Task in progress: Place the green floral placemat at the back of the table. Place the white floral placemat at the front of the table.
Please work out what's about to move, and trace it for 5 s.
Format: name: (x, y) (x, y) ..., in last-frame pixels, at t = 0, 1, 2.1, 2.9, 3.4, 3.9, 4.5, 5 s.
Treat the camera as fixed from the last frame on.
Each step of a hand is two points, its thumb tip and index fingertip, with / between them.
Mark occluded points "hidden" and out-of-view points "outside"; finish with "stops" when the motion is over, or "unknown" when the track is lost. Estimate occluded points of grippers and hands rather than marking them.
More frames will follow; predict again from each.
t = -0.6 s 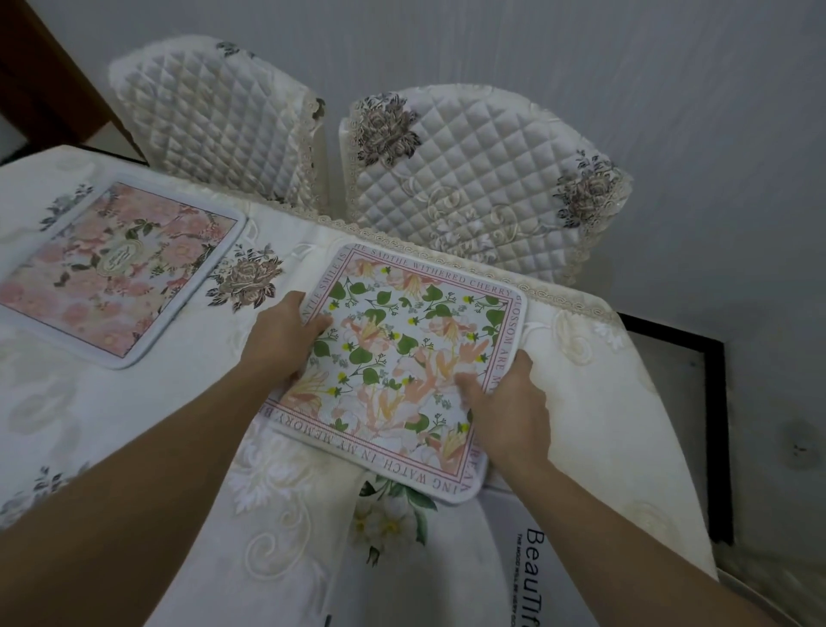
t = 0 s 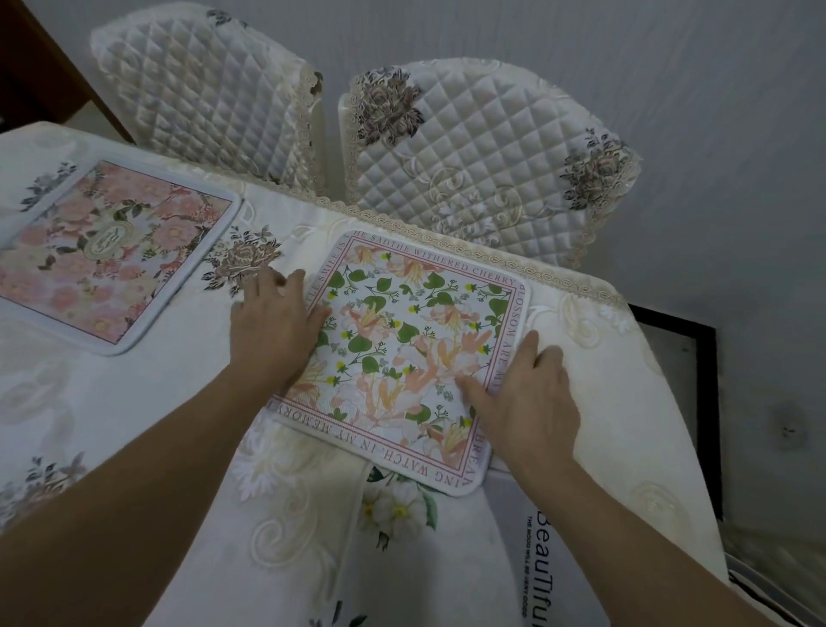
left hand: (322, 308)/(296, 278) (357, 334)/(334, 280) (361, 607)/(317, 561) (371, 624)/(346, 626) outside outside outside outside
right hand: (466, 376)/(535, 336) (431, 369)/(480, 324) outside outside outside outside outside outside

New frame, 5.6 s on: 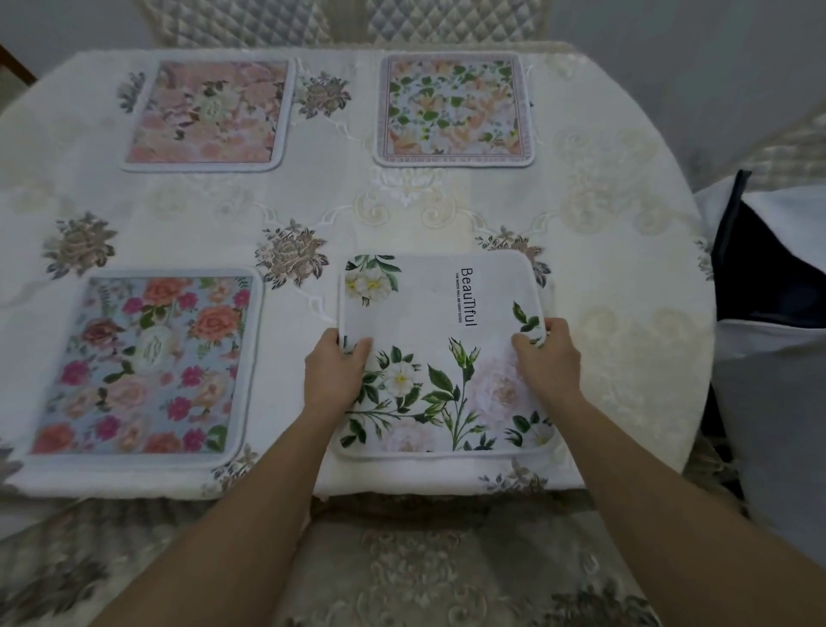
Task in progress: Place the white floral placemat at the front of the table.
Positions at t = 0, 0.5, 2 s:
left hand: (365, 337)/(353, 344) (365, 346)/(344, 363) (408, 353)/(387, 305)
right hand: (519, 337)/(533, 330) (519, 350)/(538, 346) (476, 351)/(505, 304)

